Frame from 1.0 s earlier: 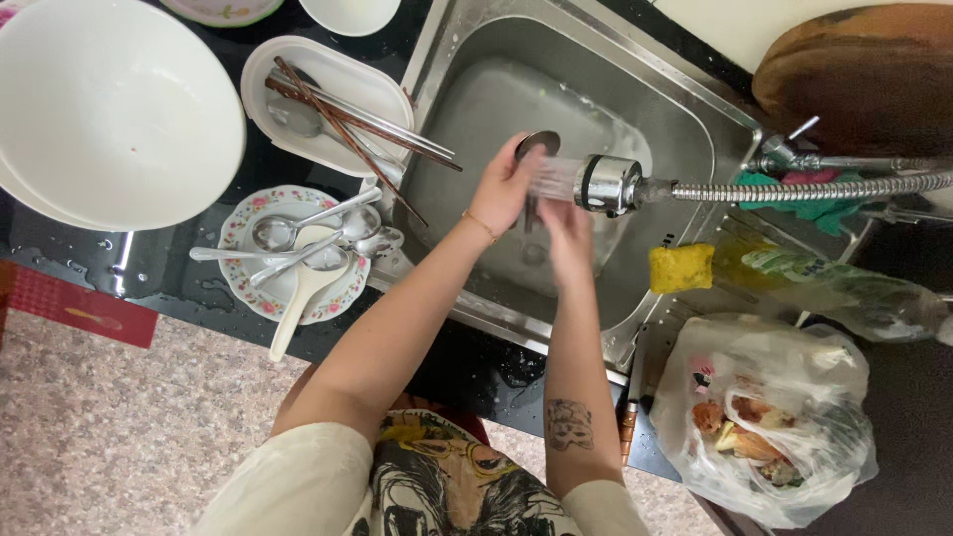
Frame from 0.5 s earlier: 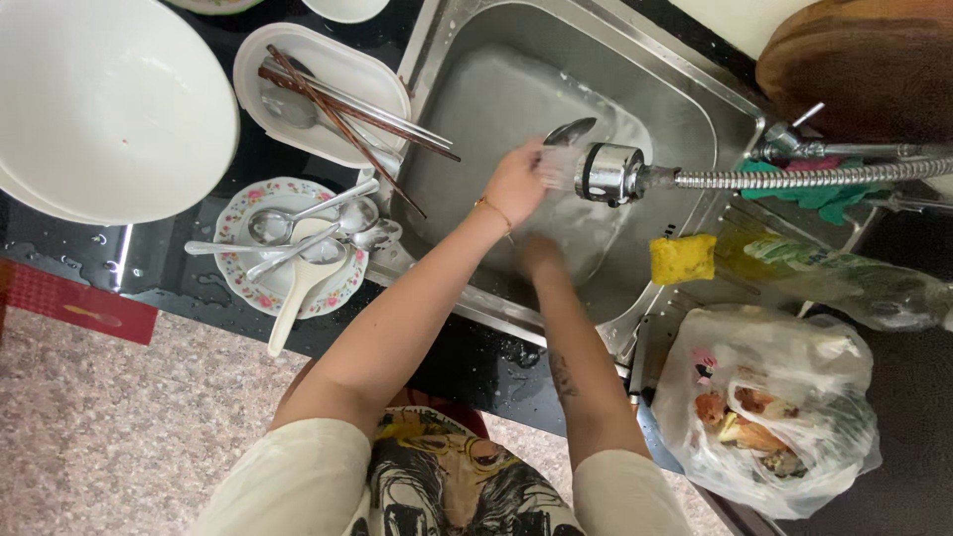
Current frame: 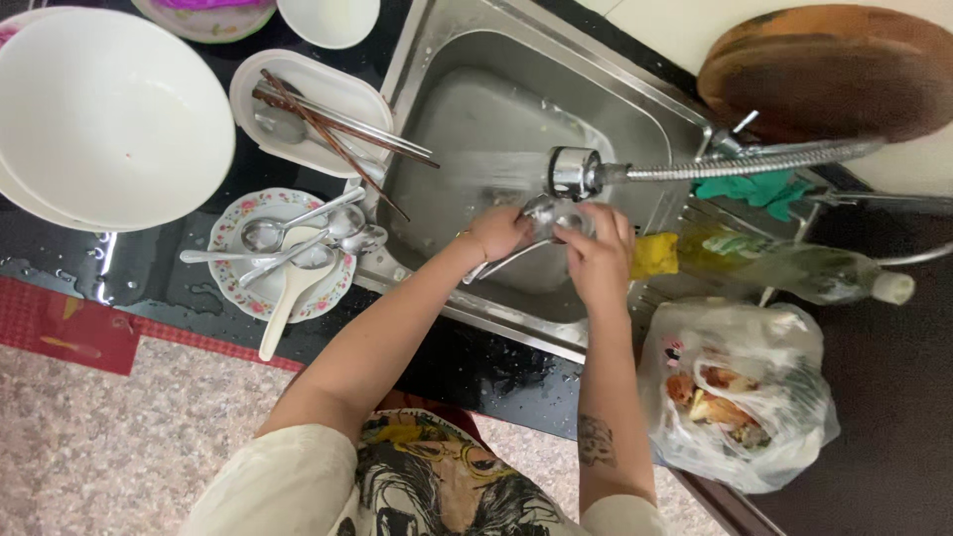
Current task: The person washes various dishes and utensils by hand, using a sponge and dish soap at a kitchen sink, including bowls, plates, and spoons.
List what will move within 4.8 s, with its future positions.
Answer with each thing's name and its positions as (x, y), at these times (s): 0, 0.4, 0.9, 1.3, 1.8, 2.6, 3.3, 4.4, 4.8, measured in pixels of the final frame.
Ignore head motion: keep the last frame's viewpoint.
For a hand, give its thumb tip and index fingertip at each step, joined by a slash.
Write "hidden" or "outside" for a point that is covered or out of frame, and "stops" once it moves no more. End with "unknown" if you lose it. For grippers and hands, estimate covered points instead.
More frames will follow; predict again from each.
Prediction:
yellow and green sponge: (654, 255) (635, 246) (618, 242) (600, 237) (623, 246) (584, 269) (521, 261) (673, 245) (673, 245)
bunch of metal spoons: (530, 235) (532, 236) (542, 238) (550, 239) (565, 254) (573, 242) (493, 208) (264, 234) (250, 240)
left hand: (540, 219)/(535, 233) (541, 247)/(534, 264) (557, 272)/(548, 271) (545, 265)/(539, 259) (555, 281)/(553, 284) (566, 289)/(551, 262) (501, 184)/(515, 213) (313, 265)/(318, 249) (314, 284)/(324, 260)
right hand: (572, 244)/(558, 238) (619, 252)/(659, 229) (553, 210)/(562, 217) (629, 210)/(590, 213) (670, 222)/(651, 210) (576, 231)/(572, 244) (497, 270)/(508, 247) (527, 173)/(518, 177) (532, 116)/(510, 151)

